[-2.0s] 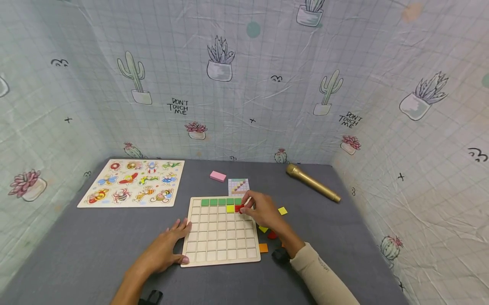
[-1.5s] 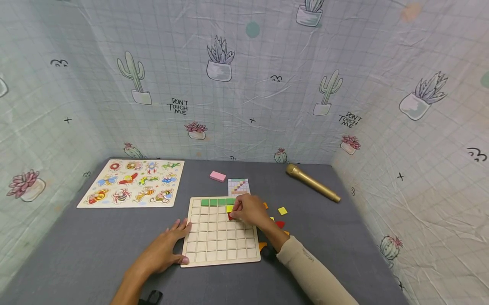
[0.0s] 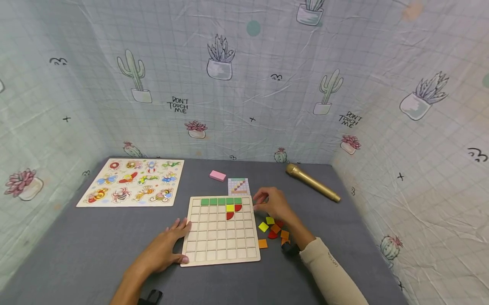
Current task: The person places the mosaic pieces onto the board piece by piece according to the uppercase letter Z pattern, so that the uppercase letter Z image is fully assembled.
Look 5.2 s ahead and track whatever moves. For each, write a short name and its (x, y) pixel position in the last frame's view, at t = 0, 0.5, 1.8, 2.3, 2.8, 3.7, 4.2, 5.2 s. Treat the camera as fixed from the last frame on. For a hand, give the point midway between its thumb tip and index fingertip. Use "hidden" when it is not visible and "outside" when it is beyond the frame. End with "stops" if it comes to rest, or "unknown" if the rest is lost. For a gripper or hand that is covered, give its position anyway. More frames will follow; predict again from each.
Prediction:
yellow square mosaic piece: (270, 220) (270, 221) (249, 212) (229, 211) (222, 215) stops
right hand: (252, 205) (267, 215) (248, 212) (229, 212) (222, 215) (238, 211) (260, 210) (277, 225)

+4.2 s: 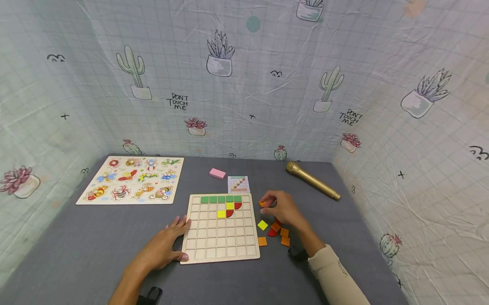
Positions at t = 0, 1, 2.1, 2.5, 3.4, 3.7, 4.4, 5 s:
red quarter-circle mosaic piece: (278, 222) (279, 219) (239, 218) (225, 221) (220, 223) stops
right hand: (260, 208) (277, 223) (237, 218) (223, 221) (219, 223) (227, 217) (270, 205) (279, 210)

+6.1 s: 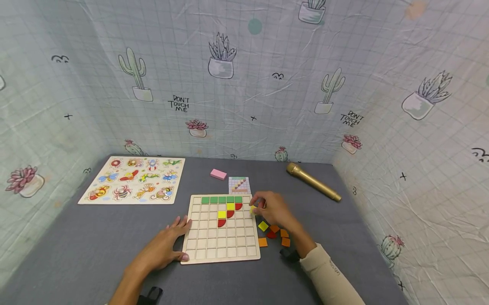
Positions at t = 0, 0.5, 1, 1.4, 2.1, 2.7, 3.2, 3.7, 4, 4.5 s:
yellow square mosaic piece: (252, 208) (231, 211) (218, 219) (214, 222) stops
right hand: (250, 209) (229, 215) (215, 221) (211, 225) (212, 225) (237, 211) (263, 217) (267, 227) (270, 236) (270, 238)

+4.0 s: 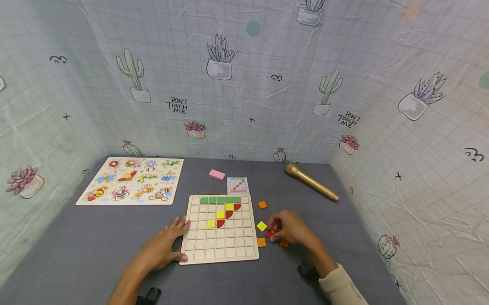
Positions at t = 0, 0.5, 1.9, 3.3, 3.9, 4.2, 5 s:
red quarter-circle mosaic piece: (270, 234) (270, 234) (235, 229) (211, 233) stops
right hand: (268, 236) (268, 238) (232, 233) (212, 233) (207, 233) (216, 231) (260, 226)

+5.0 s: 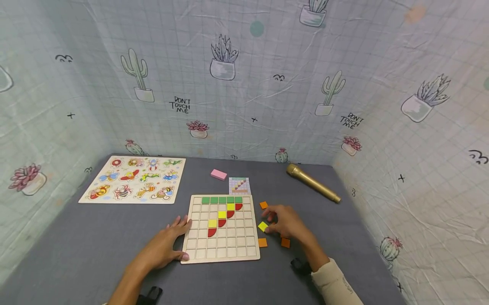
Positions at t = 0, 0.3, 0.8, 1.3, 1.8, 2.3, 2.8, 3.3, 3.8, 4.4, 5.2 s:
yellow square mosaic piece: (263, 226) (261, 224) (256, 222) (229, 225) (207, 230) (202, 234) stops
orange square mosaic piece: (264, 205) (264, 205) (264, 205) (264, 205) (264, 205) (264, 205) (264, 205) (264, 205) (263, 205) (263, 205) (246, 209)
right hand: (261, 226) (260, 228) (253, 222) (228, 225) (207, 231) (201, 233) (199, 233) (217, 222) (251, 206) (262, 206) (247, 209)

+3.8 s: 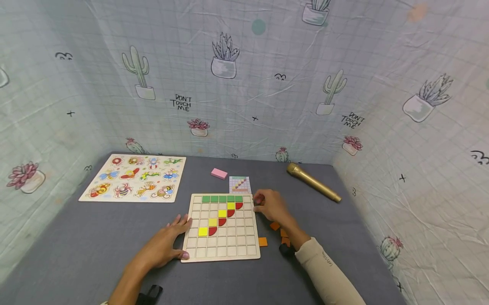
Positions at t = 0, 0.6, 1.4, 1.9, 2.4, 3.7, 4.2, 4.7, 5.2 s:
orange square mosaic piece: (264, 204) (263, 205) (247, 208) (223, 223) (206, 241) (201, 242) stops
right hand: (251, 205) (262, 205) (247, 208) (225, 225) (207, 240) (201, 243) (217, 241) (249, 239) (261, 246)

